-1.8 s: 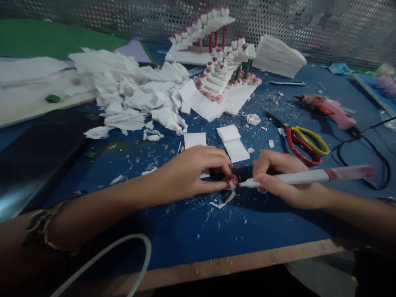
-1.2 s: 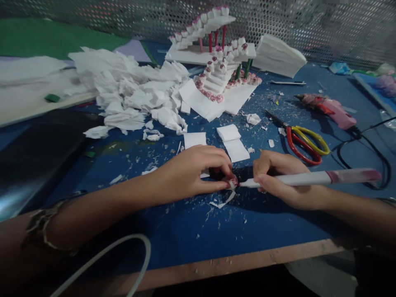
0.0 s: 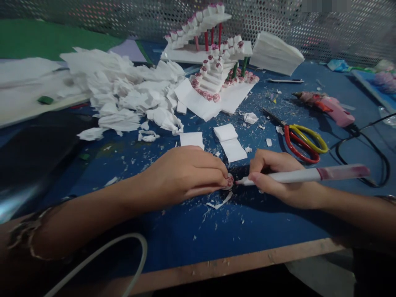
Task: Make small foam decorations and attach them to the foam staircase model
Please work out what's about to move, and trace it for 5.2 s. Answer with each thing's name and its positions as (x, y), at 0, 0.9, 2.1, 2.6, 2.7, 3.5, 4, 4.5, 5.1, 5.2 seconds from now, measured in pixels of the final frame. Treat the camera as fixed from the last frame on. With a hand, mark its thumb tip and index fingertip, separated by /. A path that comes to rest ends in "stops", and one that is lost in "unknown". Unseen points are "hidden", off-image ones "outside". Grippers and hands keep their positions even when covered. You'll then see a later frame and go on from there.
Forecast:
white marker with pink cap: (303, 176) (305, 180) (305, 184) (304, 184) (306, 184) (306, 187) (303, 191) (308, 188) (319, 174) (317, 175)
left hand: (224, 187)/(228, 189) (226, 184)/(226, 187) (226, 183)/(225, 186) (226, 183)/(225, 187) (225, 182)/(225, 187) (224, 181)/(224, 187) (221, 181)/(222, 187) (224, 181)/(226, 185) (227, 186)/(233, 183) (227, 190)/(233, 180)
right hand: (249, 178)/(261, 182) (249, 179)/(260, 184) (249, 184)/(259, 188) (250, 183)/(259, 188) (250, 184)/(259, 189) (249, 185)/(260, 189) (248, 189)/(258, 193) (252, 183)/(263, 187) (267, 170)/(275, 177) (264, 173)/(272, 179)

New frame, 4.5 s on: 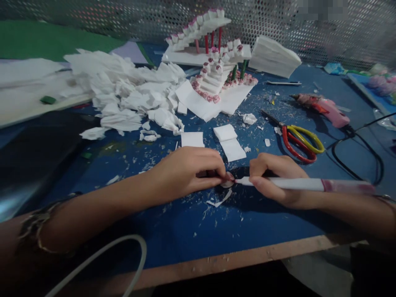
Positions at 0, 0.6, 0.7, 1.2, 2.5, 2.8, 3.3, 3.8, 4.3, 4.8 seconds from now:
white marker with pink cap: (304, 185) (314, 171) (312, 173) (305, 183) (305, 221) (304, 227) (307, 233) (309, 235) (309, 232) (310, 228)
left hand: (223, 180)/(226, 184) (227, 185)/(232, 181) (227, 189)/(233, 179) (219, 180)/(229, 182) (222, 181)/(234, 182) stops
right hand: (251, 181)/(261, 185) (265, 168)/(273, 175) (262, 171)/(270, 177) (252, 182)/(261, 185) (251, 196)/(257, 206) (251, 199)/(258, 212) (250, 199)/(257, 211) (251, 199)/(258, 210) (251, 196)/(259, 209) (253, 193)/(258, 204)

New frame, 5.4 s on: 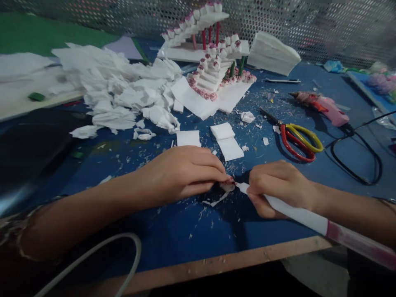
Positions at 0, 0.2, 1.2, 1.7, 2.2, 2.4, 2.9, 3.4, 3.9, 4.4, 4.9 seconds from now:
white marker with pink cap: (312, 220) (312, 214) (311, 208) (314, 207) (314, 207) (311, 209) (306, 212) (308, 211) (308, 215) (306, 213) (313, 157)
left hand: (218, 181)/(230, 182) (218, 181)/(229, 182) (218, 182)/(229, 184) (218, 181)/(229, 183) (218, 181)/(228, 184) (219, 180)/(229, 183) (218, 181)/(228, 184) (218, 180)/(229, 184) (218, 181)/(228, 185) (218, 181)/(228, 184) (225, 182)/(234, 173)
right hand: (252, 191)/(258, 203) (252, 189)/(259, 201) (254, 186)/(261, 197) (253, 187)/(260, 199) (251, 188)/(260, 199) (251, 187)/(259, 200) (250, 192)/(258, 201) (247, 192)/(253, 201) (246, 193)/(252, 201) (247, 193)/(252, 201) (267, 145)/(260, 145)

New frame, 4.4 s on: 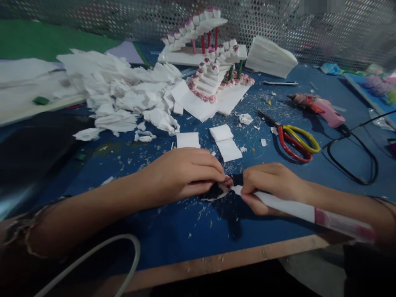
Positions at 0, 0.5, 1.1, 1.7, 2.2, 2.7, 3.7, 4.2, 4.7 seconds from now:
white marker with pink cap: (301, 211) (320, 160) (280, 183) (256, 165) (254, 166) (247, 162) (263, 173) (260, 171) (265, 172)
small pink and white foam flower: (227, 183) (226, 183) (225, 183) (217, 164) (216, 162) (216, 155) stops
left hand: (216, 181)/(227, 184) (224, 183)/(233, 174) (228, 188)/(226, 181) (222, 172)/(216, 162) (221, 170)/(215, 160) (219, 164)/(218, 155) stops
right hand: (245, 193)/(250, 200) (264, 146)/(257, 147) (251, 154)/(251, 157) (243, 139)/(241, 142) (241, 140)/(240, 142) (235, 144)/(235, 144) (239, 146)/(245, 148) (240, 143)/(244, 145) (242, 144)/(242, 143)

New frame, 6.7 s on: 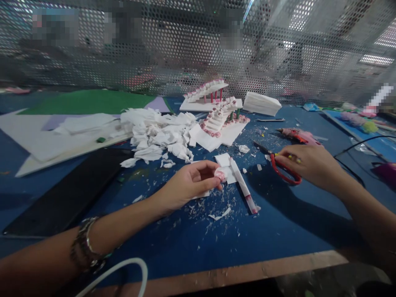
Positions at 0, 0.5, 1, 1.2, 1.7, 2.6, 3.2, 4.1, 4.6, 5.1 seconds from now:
scissors with red and yellow handles: (278, 163) (277, 154) (273, 176) (264, 188) (258, 195) (257, 187) (257, 194) (256, 190) (259, 195) (259, 192)
left hand: (223, 179)/(221, 175) (219, 174)/(220, 170) (221, 178)/(220, 169) (224, 186)/(221, 172) (226, 190)/(226, 181) (224, 179)/(221, 176) (227, 187)/(225, 180) (224, 182)/(222, 178) (227, 189)/(226, 186) (224, 181)/(222, 173)
right hand: (276, 159)/(283, 164) (279, 160)/(281, 155) (259, 186)/(269, 177) (251, 206)/(264, 189) (246, 215)/(263, 196) (247, 212)/(263, 193) (249, 221)/(263, 199) (250, 222)/(262, 196) (250, 218)/(265, 200) (249, 212)/(265, 200)

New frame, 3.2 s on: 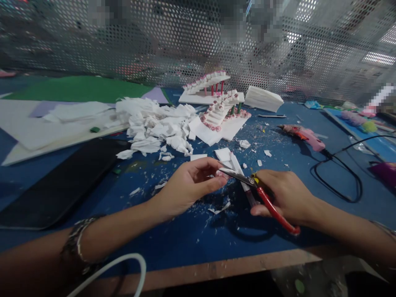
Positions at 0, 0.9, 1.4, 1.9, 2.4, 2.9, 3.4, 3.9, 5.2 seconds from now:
scissors with red and yellow handles: (259, 189) (258, 185) (261, 190) (262, 187) (261, 190) (262, 187) (261, 191) (262, 189) (270, 178)
right hand: (249, 215)/(263, 194) (251, 216)/(262, 191) (251, 213)/(265, 195) (249, 207)/(264, 195) (250, 213)/(264, 194) (249, 202)/(265, 194) (251, 216)/(262, 196) (248, 206)/(265, 196) (253, 183)/(277, 185)

